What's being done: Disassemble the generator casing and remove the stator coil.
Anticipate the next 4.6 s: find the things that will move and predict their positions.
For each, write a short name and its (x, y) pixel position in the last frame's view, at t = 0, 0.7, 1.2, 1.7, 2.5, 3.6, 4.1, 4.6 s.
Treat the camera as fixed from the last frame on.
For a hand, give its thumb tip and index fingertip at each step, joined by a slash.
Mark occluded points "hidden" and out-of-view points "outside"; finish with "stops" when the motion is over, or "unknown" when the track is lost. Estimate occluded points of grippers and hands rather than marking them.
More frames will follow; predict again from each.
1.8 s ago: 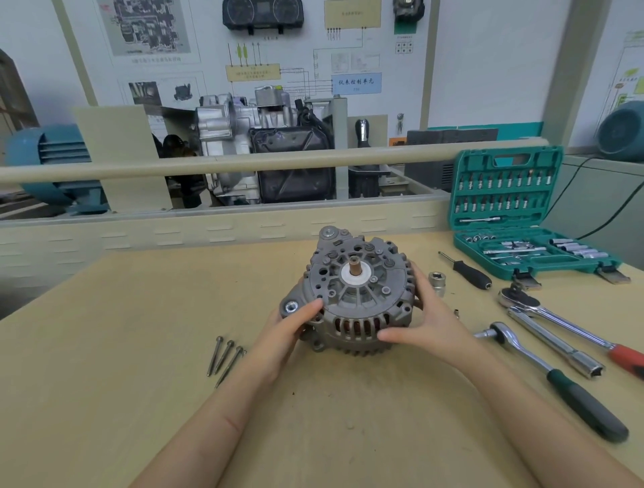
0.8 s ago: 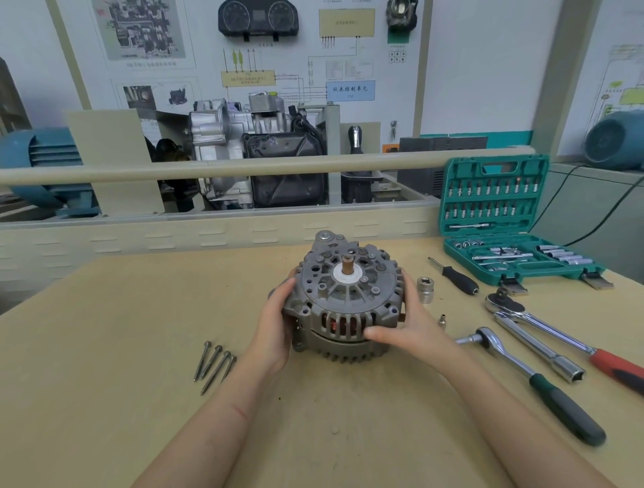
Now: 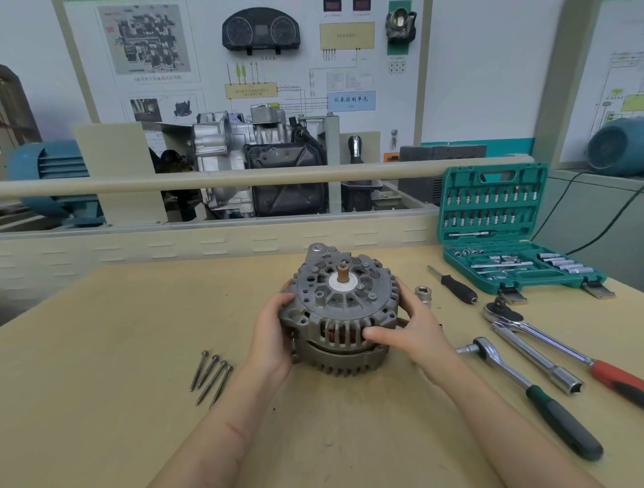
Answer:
grey generator rear housing with rotor: (341, 299) (348, 299) (337, 285) (333, 279) (326, 283) (323, 317) (329, 325) (327, 308)
grey vented generator front cover: (340, 359) (342, 363) (334, 346) (334, 336) (329, 339) (327, 392) (334, 403) (330, 374)
left hand: (296, 295)/(312, 290) (349, 329)/(310, 258) (334, 300)/(323, 281) (322, 290)/(318, 276) (287, 266)/(318, 273) (280, 303)/(311, 307) (325, 420)/(267, 297) (325, 398)/(278, 285)
right hand: (354, 326)/(371, 275) (361, 342)/(391, 270) (355, 306)/(368, 269) (347, 299)/(369, 255) (342, 319)/(372, 252) (361, 363)/(378, 309) (375, 413)/(359, 288) (368, 385)/(364, 274)

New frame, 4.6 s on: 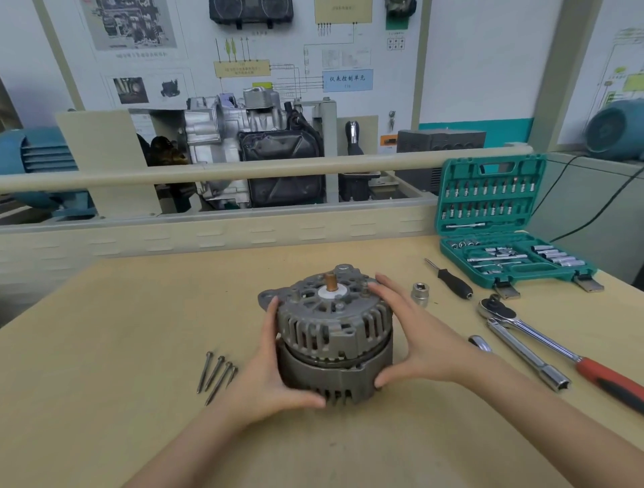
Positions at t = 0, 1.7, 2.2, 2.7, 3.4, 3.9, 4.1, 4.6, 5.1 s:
grey generator rear housing with rotor: (331, 316) hidden (305, 263) (295, 274) (305, 287) (307, 283) (310, 290) (308, 318) (320, 345)
grey vented generator front cover: (335, 381) hidden (309, 311) (303, 317) (310, 334) (314, 329) (312, 301) (306, 282) (320, 304)

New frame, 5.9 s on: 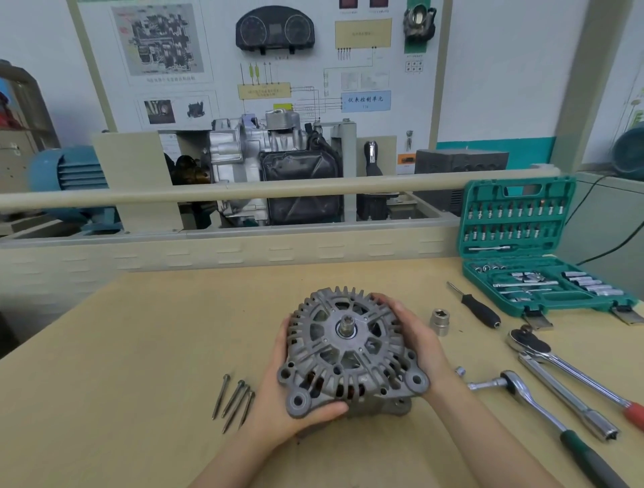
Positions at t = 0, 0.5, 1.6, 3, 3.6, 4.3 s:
grey generator rear housing with rotor: (350, 387) (358, 357) (364, 366) (328, 370) (319, 370) (344, 379)
grey vented generator front cover: (347, 344) (362, 310) (371, 314) (323, 321) (312, 318) (337, 309)
left hand: (349, 405)/(296, 315) (363, 316)/(342, 285) (350, 300)/(353, 280) (273, 275)/(295, 300) (277, 275)/(300, 294) (291, 265)/(308, 272)
right hand: (388, 303)/(365, 296) (399, 278)/(377, 293) (418, 290)/(387, 295) (364, 276)/(354, 289) (365, 275)/(359, 267) (382, 264)/(374, 257)

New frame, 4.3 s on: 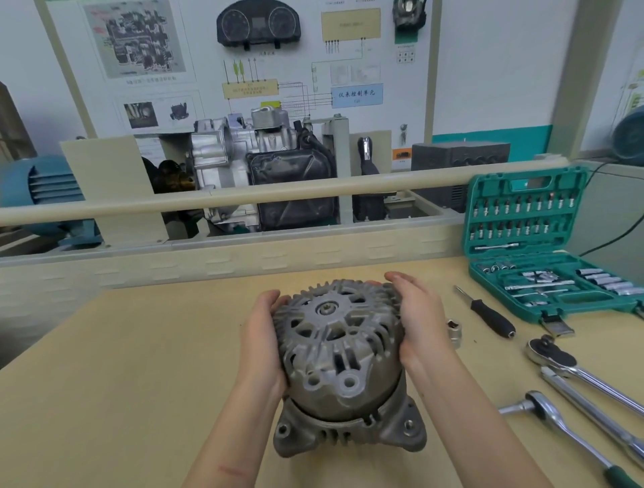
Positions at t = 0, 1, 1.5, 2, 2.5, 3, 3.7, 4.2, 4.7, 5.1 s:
grey vented generator front cover: (337, 340) (341, 288) (183, 310) (120, 417) (127, 425) (119, 433) stops
copper-wound stator coil ring: hidden (350, 420) (350, 420) (350, 420) (350, 420) (347, 418) (352, 369) (344, 347) (340, 317) (337, 306)
left hand: (281, 286)/(302, 292) (276, 261)/(302, 253) (147, 279)/(96, 245) (158, 456)/(157, 396) (194, 445)/(191, 383) (265, 360)/(287, 350) (336, 354)/(330, 333) (343, 367)/(325, 319) (335, 351)/(317, 267) (297, 254)/(295, 233)
right hand: (385, 279)/(376, 272) (417, 208)/(400, 203) (332, 243)/(317, 242) (395, 292)/(377, 297) (396, 354)/(389, 333) (358, 483)/(393, 329) (358, 389)/(366, 329) (356, 335)/(355, 309) (362, 323)/(359, 259) (350, 332)/(356, 240)

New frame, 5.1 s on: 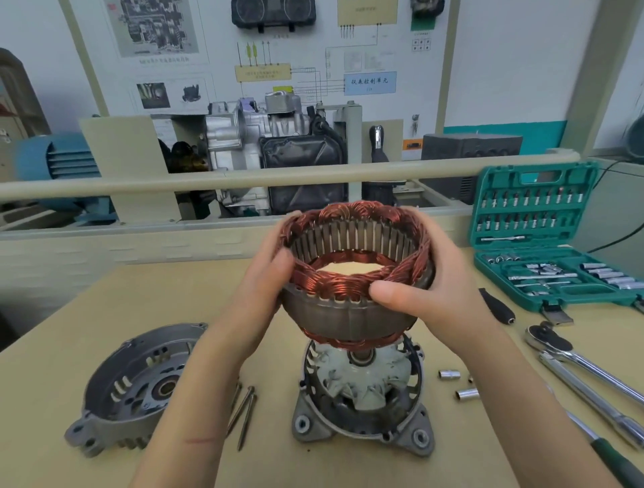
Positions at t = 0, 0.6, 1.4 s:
copper-wound stator coil ring: (355, 274) (220, 419) (224, 481)
left hand: (317, 227)/(312, 212) (170, 397)/(202, 340) (181, 428)/(205, 396)
right hand: (367, 296)/(373, 216) outside/(237, 353) outside/(240, 416)

